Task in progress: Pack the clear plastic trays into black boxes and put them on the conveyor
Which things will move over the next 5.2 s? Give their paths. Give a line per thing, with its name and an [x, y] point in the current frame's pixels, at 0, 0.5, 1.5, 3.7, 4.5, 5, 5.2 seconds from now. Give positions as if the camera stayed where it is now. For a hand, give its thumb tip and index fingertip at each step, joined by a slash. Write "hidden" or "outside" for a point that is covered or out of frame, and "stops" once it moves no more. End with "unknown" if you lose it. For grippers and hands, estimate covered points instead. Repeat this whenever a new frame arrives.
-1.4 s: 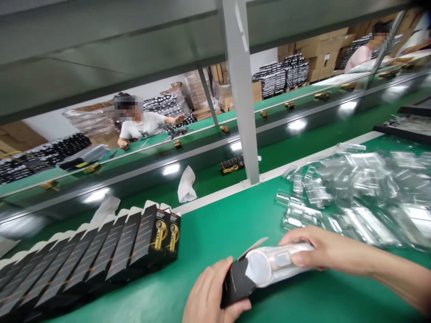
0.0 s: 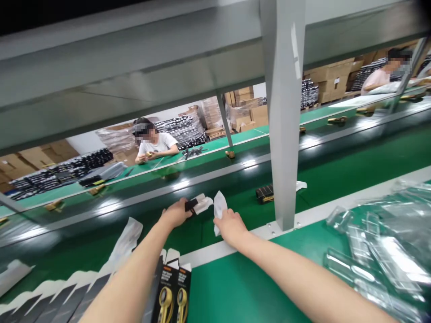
black product box: [259, 243] [258, 200] stops
black product box: [164, 292] [164, 292] [164, 292] [164, 292] [164, 292] [164, 292] [168, 308]
item in white bag: [310, 229] [310, 180] stops
item in white bag: [220, 210] [255, 253] hidden outside outside hidden hidden
right hand: [216, 228]/[216, 222] [263, 307]/[249, 300] outside outside outside outside/[302, 318] outside/[325, 311]

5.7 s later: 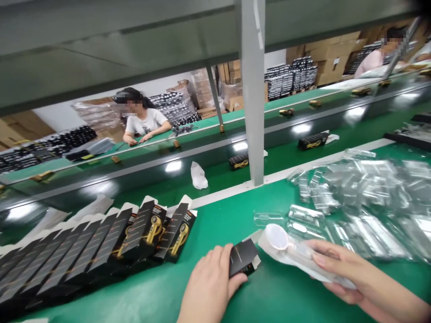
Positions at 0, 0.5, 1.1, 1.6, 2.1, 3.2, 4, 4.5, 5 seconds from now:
black product box: [241, 257] [240, 281] [242, 260] [184, 173] [235, 159] stops
black product box: [175, 233] [175, 233] [175, 233] [175, 233] [175, 233] [175, 233] [226, 240] [231, 263] [241, 268]
item in white bag: [296, 253] [279, 272] [272, 257] [197, 169] [269, 156] stops
item in white bag: [199, 176] [199, 176] [199, 176] [199, 176] [229, 161] [234, 258] [276, 234] [282, 250] [289, 258]
clear plastic tray: [303, 252] [289, 268] [273, 254] hidden hidden hidden hidden hidden hidden
clear plastic tray: [269, 218] [269, 218] [269, 218] [264, 218] hidden [255, 247] [277, 225] [278, 243] [285, 250]
left hand: [241, 279]/[232, 248] [248, 308]/[232, 265] [238, 272]/[234, 245] [188, 171]/[185, 169] [230, 166]/[228, 168] [253, 248]/[244, 229] [224, 249]/[215, 229] [240, 278]/[230, 243] [248, 288]/[238, 250]
right hand: [311, 249]/[298, 246] [292, 274]/[284, 272] [274, 267]/[261, 248] [273, 220]/[263, 215] unknown

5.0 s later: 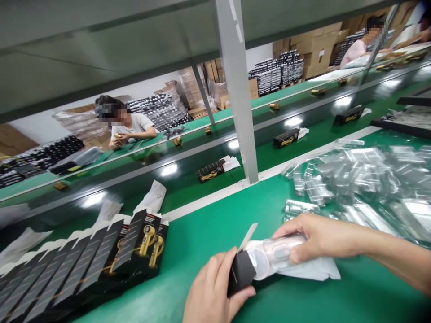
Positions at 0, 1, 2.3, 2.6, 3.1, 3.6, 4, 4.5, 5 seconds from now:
black product box: [240, 272] [254, 272] [212, 176] stops
item in white bag: [286, 258] [280, 268] [233, 172] stops
item in white bag: [152, 198] [152, 198] [182, 186] [184, 204] [193, 291] [209, 278] [224, 283] [232, 277] [244, 258]
clear plastic tray: [283, 249] [277, 258] hidden hidden hidden hidden hidden hidden hidden
clear plastic tray: hidden hidden hidden hidden [258, 227] [240, 257] [250, 258] [255, 262] [263, 237]
left hand: [249, 292]/[236, 253] [265, 294]/[249, 256] [189, 177]/[185, 176] unknown
right hand: [296, 264]/[277, 252] [276, 264]/[265, 252] unknown

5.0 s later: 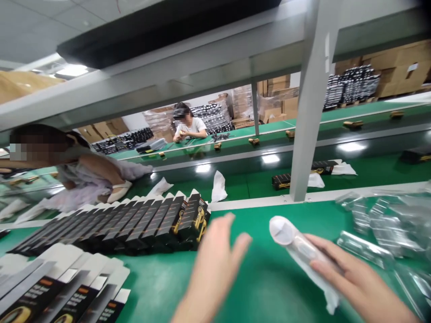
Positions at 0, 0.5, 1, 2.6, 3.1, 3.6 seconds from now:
black product box: [191, 218] [257, 244] [269, 269] [218, 174] [219, 180] [219, 180]
item in white bag: [302, 254] [327, 250] [320, 270] [234, 175] [238, 179] [238, 179]
item in white bag: [218, 187] [218, 187] [218, 187] [218, 187] [259, 180] [278, 244]
clear plastic tray: [310, 253] [330, 248] [330, 272] hidden hidden hidden
left hand: [243, 237]/[231, 219] [245, 250]/[243, 227] [258, 286]/[259, 256] [229, 176]/[226, 172] [264, 176]/[261, 178] [257, 217]/[271, 221]
right hand: [311, 261]/[299, 240] [332, 250]/[316, 234] [330, 279]/[314, 269] unknown

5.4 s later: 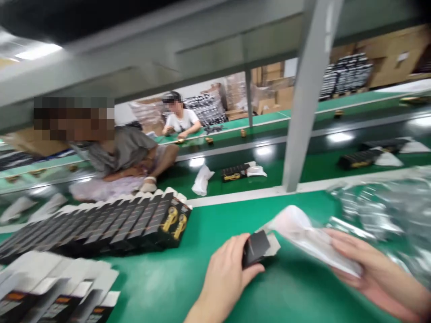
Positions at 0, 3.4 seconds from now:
black product box: [255, 249] [208, 182]
item in white bag: [202, 180] [256, 243]
left hand: [262, 272]/[251, 240] [258, 232]/[258, 229]

